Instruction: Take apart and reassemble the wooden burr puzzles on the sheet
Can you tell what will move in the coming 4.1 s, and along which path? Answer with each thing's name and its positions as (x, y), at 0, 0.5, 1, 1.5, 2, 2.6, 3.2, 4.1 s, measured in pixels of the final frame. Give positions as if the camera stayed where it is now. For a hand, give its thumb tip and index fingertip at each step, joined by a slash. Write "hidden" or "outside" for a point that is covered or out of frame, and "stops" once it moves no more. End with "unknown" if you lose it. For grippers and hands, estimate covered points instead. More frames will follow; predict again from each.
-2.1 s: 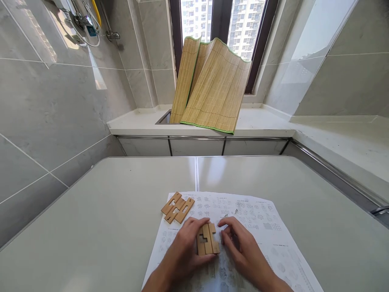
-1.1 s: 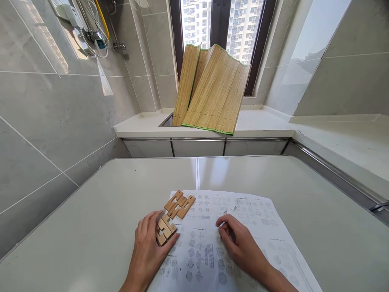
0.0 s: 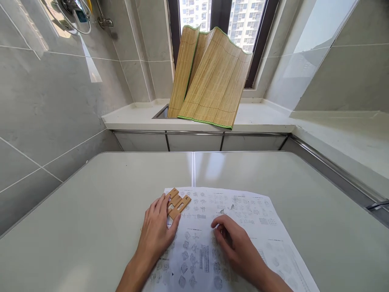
dark wooden slat with side notch: (173, 194) (173, 194) (173, 194) (174, 194) (173, 195) (194, 207) (200, 221) (200, 219)
dark wooden slat with cross notch: (175, 201) (176, 200) (178, 199) (180, 197) (178, 199) (198, 217) (209, 224) (213, 224)
dark wooden slat with oval slot: (181, 207) (181, 206) (181, 206) (182, 206) (181, 207) (204, 225) (218, 231) (222, 231)
left hand: (177, 212)/(171, 196) (178, 212)/(174, 208) (178, 212)/(176, 205) (179, 212)/(176, 203) (178, 213)/(174, 200) (202, 237)/(195, 212) (200, 229)/(197, 229) (201, 227)/(198, 227)
right hand: (217, 229)/(213, 232) (218, 230)/(214, 231) (218, 230)/(213, 232) (218, 229)/(213, 232) (217, 230)/(213, 233) (218, 230)/(212, 231) (214, 243)/(213, 214) (217, 243)/(218, 214)

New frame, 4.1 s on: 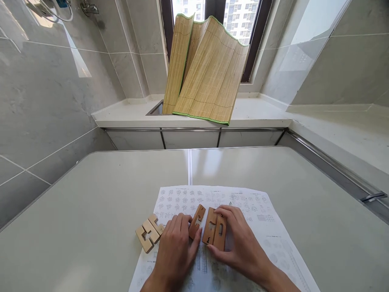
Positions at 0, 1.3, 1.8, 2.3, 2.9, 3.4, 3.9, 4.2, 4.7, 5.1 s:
dark wooden slat with cross notch: (210, 226) (213, 229) (213, 232) (216, 237) (217, 237) (215, 236) (216, 240) (216, 241) (216, 241) (193, 216)
dark wooden slat with oval slot: (220, 231) (226, 222) (226, 228) (215, 240) (214, 239) (215, 238) (215, 242) (214, 245) (214, 244) (193, 217)
left hand: (198, 228)/(195, 229) (203, 226)/(201, 244) (203, 228)/(201, 248) (205, 232)/(197, 250) (209, 232)/(204, 250) (206, 233)/(203, 253) (210, 235)/(213, 254) (211, 238)/(211, 256) (211, 236)/(211, 254) (189, 216)/(188, 236)
right hand: (215, 244)/(215, 214) (237, 246)/(225, 205) (235, 261)/(223, 211) (218, 278)/(213, 219) (215, 274)/(210, 220) (218, 271)/(210, 217) (220, 278)/(208, 220) (219, 283)/(207, 223) (220, 283)/(207, 221) (216, 233)/(212, 217)

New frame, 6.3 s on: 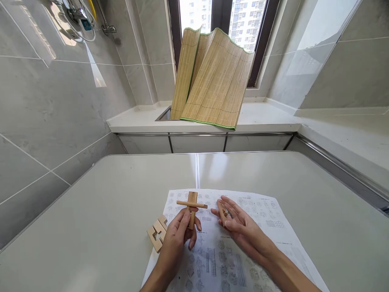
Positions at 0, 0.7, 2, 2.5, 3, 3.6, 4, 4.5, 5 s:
dark wooden slat with side notch: (222, 213) (231, 210) (221, 218) (214, 214) (214, 219) (209, 223) (207, 227) (215, 214) (261, 185)
dark wooden slat with cross notch: (192, 209) (198, 213) (210, 234) (207, 232) (209, 235) (213, 230) (213, 230) (216, 214) (261, 185)
dark wooden slat with oval slot: (192, 204) (198, 208) (207, 219) (203, 216) (205, 220) (217, 225) (216, 230) (216, 214) (261, 185)
left hand: (192, 210)/(199, 229) (196, 213)/(204, 218) (208, 225)/(213, 241) (206, 223)/(207, 244) (209, 229)/(213, 244) (213, 238)/(215, 254) (211, 237)/(214, 256) (203, 222)/(213, 248) (210, 230)/(216, 247)
right hand: (226, 220)/(222, 198) (233, 203)/(227, 216) (226, 215)/(215, 214) (224, 215)/(220, 218) (222, 220)/(221, 224) (221, 225)/(221, 226) (220, 228)/(222, 231) (226, 213)/(227, 221) (267, 186)/(270, 190)

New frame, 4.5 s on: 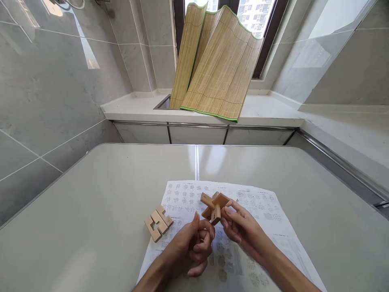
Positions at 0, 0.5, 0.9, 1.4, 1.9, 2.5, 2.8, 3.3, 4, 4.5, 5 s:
dark wooden slat with side notch: (215, 207) (262, 179) (260, 184) (260, 188) stops
dark wooden slat with cross notch: (215, 207) (262, 179) (260, 184) (260, 188) stops
dark wooden slat with oval slot: (215, 207) (262, 179) (260, 184) (260, 188) stops
light notched wooden block: (152, 230) (152, 230) (152, 230) (152, 230) (157, 234) (155, 226) (201, 220) (207, 218) (209, 217) (214, 222) (206, 213)
light notched wooden block: (159, 222) (159, 222) (159, 222) (159, 222) (163, 228) (161, 219) (206, 215) (215, 216) (215, 219) (218, 223) (213, 216)
light notched wooden block: (165, 217) (165, 217) (165, 217) (165, 217) (169, 222) (167, 215) (213, 213) (222, 214) (219, 206) (214, 212) (205, 203)
left hand: (202, 214)/(211, 240) (210, 223)/(215, 239) (211, 223)/(214, 239) (214, 226)/(214, 241) (181, 223)/(173, 221) (172, 223)/(161, 205) (214, 225)/(207, 199) (217, 235)/(211, 204) (219, 229)/(209, 199) (225, 240)/(215, 206) (215, 222)/(206, 197)
right hand: (226, 206)/(226, 214) (268, 180)/(270, 184) (267, 185)/(267, 186) (265, 187)/(268, 190) (222, 219)/(222, 225) (222, 218)/(222, 224) (223, 214)/(225, 219) (223, 217)/(225, 218) (229, 211)/(222, 208) (223, 215)/(220, 210) (219, 218)/(217, 207)

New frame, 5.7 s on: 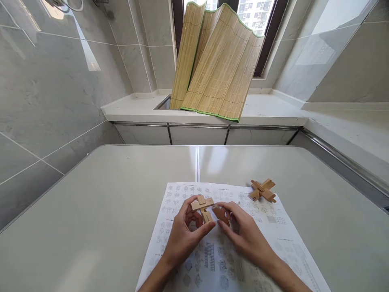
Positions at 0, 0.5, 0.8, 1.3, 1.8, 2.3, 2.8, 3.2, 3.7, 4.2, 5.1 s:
light notched wooden block: (204, 211) (207, 214) (211, 219) (214, 223) (216, 224) (217, 227) (229, 196) (241, 192) (242, 187) stops
light notched wooden block: (221, 214) (222, 213) (221, 216) (220, 221) (219, 223) (220, 230) (229, 196) (241, 192) (242, 187) stops
light notched wooden block: (202, 204) (205, 206) (208, 212) (211, 215) (212, 217) (214, 226) (229, 196) (241, 192) (242, 187) stops
left hand: (214, 221)/(202, 197) (218, 227)/(206, 200) (222, 236)/(209, 203) (224, 243)/(217, 210) (227, 246)/(217, 209) (224, 249)/(221, 211) (210, 219)/(203, 198) (211, 216)/(207, 207) (211, 215)/(210, 213) (210, 212)/(210, 221) (211, 212)/(208, 221)
right hand: (221, 219)/(217, 208) (224, 216)/(219, 211) (225, 222)/(219, 215) (227, 225)/(218, 219) (228, 218)/(219, 211) (225, 221)/(225, 234) (234, 199)/(233, 207) (243, 194)/(245, 196) (234, 201)/(235, 206) (227, 205)/(229, 214) (233, 199)/(238, 208)

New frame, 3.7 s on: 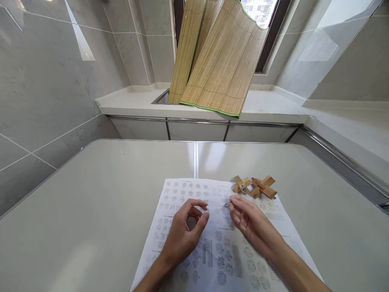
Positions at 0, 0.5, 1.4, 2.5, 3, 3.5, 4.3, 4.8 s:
dark wooden slat with side notch: (263, 187) (263, 187) (263, 187) (270, 183) (254, 188) (220, 229) (210, 218) (210, 221)
dark wooden slat with cross notch: (263, 187) (263, 187) (263, 187) (270, 183) (254, 188) (220, 229) (210, 218) (210, 221)
dark wooden slat with oval slot: (263, 187) (263, 187) (263, 187) (270, 183) (254, 188) (220, 229) (210, 218) (210, 221)
left hand: (209, 212)/(208, 210) (208, 209)/(208, 218) (209, 210)/(206, 218) (210, 209)/(207, 218) (209, 210)/(207, 217) (220, 261)/(228, 214) (220, 249)/(205, 197) (211, 236)/(209, 201)
right hand: (233, 198)/(234, 203) (226, 202)/(227, 211) (233, 196)/(237, 204) (272, 183)/(277, 201) (250, 199)/(262, 220) (216, 250)/(228, 256) (218, 221)/(211, 223) (223, 211)/(217, 217)

